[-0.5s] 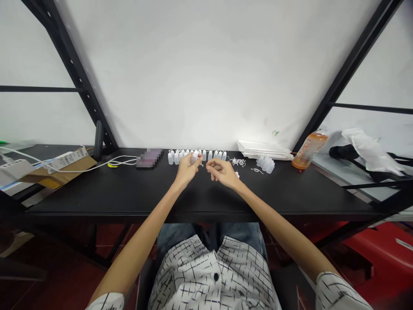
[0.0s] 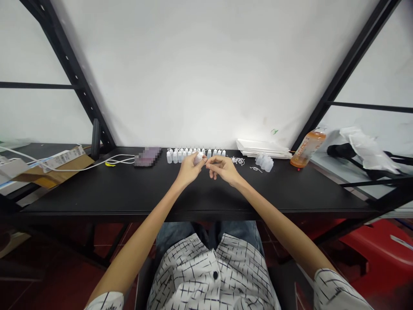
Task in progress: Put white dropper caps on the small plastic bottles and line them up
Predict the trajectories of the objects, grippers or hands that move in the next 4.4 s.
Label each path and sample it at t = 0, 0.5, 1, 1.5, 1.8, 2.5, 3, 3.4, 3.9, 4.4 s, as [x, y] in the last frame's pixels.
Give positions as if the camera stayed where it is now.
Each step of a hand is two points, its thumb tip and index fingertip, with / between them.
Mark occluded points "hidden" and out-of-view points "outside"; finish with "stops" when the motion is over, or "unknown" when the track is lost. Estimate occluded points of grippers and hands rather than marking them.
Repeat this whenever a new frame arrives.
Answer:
small plastic bottle with white cap: [199, 158] [202, 163] [204, 163] [205, 163] [205, 162] [206, 163] [209, 162] [217, 159] [208, 155] [207, 154]
left hand: [208, 158]/[205, 160] [212, 159]/[208, 168] [213, 161]/[214, 164] [212, 161]/[212, 165] [212, 161]/[212, 165] [213, 162]/[211, 168] [211, 165]/[210, 161] [207, 174]/[206, 175] [202, 175]/[202, 180] [202, 175]/[203, 177]
right hand: [205, 166]/[207, 166] [216, 157]/[218, 159] [214, 159]/[215, 160] [213, 160]/[215, 160] [211, 160]/[213, 161] [210, 162]/[212, 163] [216, 156]/[217, 158] [224, 154]/[222, 154] [209, 149]/[206, 150] [207, 149]/[204, 150]

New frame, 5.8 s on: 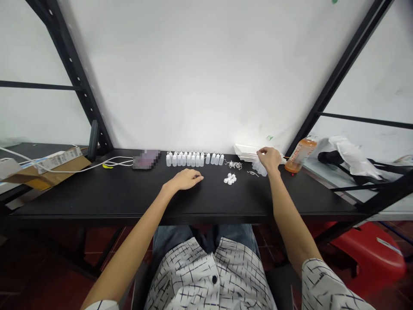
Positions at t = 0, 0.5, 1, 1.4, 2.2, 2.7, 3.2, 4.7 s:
small translucent plastic bottle: hidden [259, 162] [224, 153] [211, 156] [198, 165] [199, 165] [200, 166] [203, 167]
thin white plastic piece: hidden hidden hidden hidden hidden [236, 158] [235, 152] [208, 166]
left hand: [203, 177]/[201, 181] [204, 176]/[197, 184] [203, 165]/[203, 165] [214, 160]/[214, 160] [202, 167]/[197, 170] [203, 167]/[197, 171] [204, 167]/[199, 171] [206, 170]/[208, 170]
right hand: [258, 153]/[257, 152] [257, 160]/[258, 160] [220, 153]/[219, 152] [218, 152]/[217, 154] [239, 164]/[237, 163] [237, 160]/[237, 160] [232, 151]/[237, 153] [208, 168]/[207, 166]

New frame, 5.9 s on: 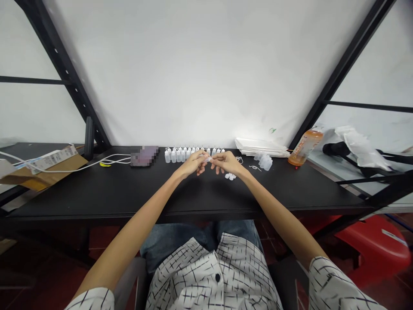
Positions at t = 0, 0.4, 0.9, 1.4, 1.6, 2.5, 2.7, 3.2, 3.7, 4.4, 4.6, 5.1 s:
right hand: [207, 162]/[210, 164] [209, 162]/[209, 159] [207, 161]/[206, 163] [210, 158]/[210, 158] [211, 158]/[210, 159] [209, 159]/[213, 159] [210, 159]/[213, 158] [211, 161]/[213, 159] [211, 159]/[213, 157] [211, 160]/[212, 159] [212, 160]/[214, 159] [214, 160]/[213, 156]

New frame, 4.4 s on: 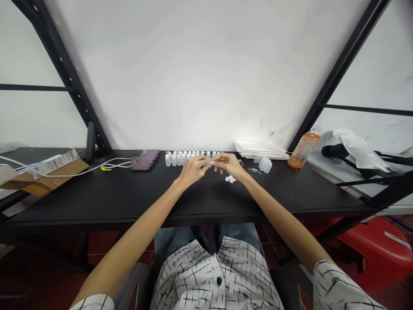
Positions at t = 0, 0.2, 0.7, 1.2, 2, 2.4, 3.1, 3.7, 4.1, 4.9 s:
small translucent plastic bottle: [208, 164] [209, 162] [210, 161] [210, 163] [202, 160] [202, 159] [199, 159] [201, 162] [207, 165] [206, 167]
white dropper cap: hidden hidden hidden hidden hidden hidden [228, 171] [227, 170] [213, 161] [211, 165]
left hand: [210, 164]/[212, 162] [210, 163]/[213, 162] [213, 164]/[214, 161] [211, 166]/[214, 163] [212, 160]/[209, 159] [210, 160]/[206, 160] [206, 155]/[198, 162] [202, 154]/[203, 162] [210, 159]/[206, 168] [210, 160]/[206, 169]
right hand: [211, 164]/[213, 162] [212, 163]/[214, 162] [214, 163]/[213, 159] [213, 164]/[214, 163] [219, 157]/[218, 156] [227, 162]/[227, 163] [229, 167]/[230, 169] [227, 167]/[228, 169] [214, 157]/[215, 161] [209, 166]/[209, 164]

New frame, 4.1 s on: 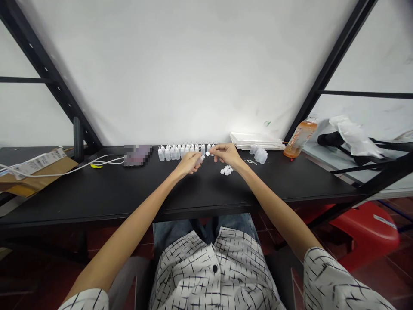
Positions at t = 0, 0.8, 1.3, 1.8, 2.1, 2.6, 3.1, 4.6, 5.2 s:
right hand: [207, 150]/[209, 154] [203, 159]/[202, 157] [203, 159]/[204, 159] [203, 154]/[205, 159] [203, 162]/[205, 158] [203, 162]/[204, 158] [200, 154]/[206, 163] [200, 153]/[206, 163] [198, 158]/[205, 162]

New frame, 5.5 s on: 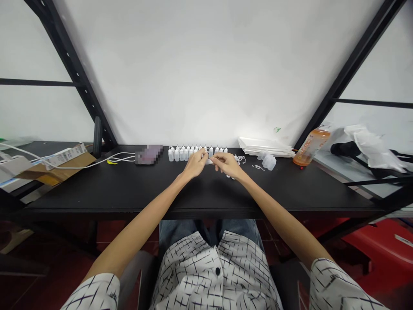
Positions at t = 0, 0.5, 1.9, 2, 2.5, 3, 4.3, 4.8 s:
left hand: [207, 154]/[204, 159] [211, 159]/[209, 163] [213, 153]/[210, 160] [214, 153]/[209, 160] [215, 154]/[210, 161] [214, 155]/[210, 162] [216, 157]/[211, 164] [214, 153]/[210, 161]
right hand: [209, 158]/[212, 163] [213, 156]/[213, 157] [217, 152]/[218, 155] [217, 152]/[218, 155] [217, 152]/[219, 155] [218, 153]/[219, 156] [215, 157]/[217, 160] [218, 152]/[220, 156]

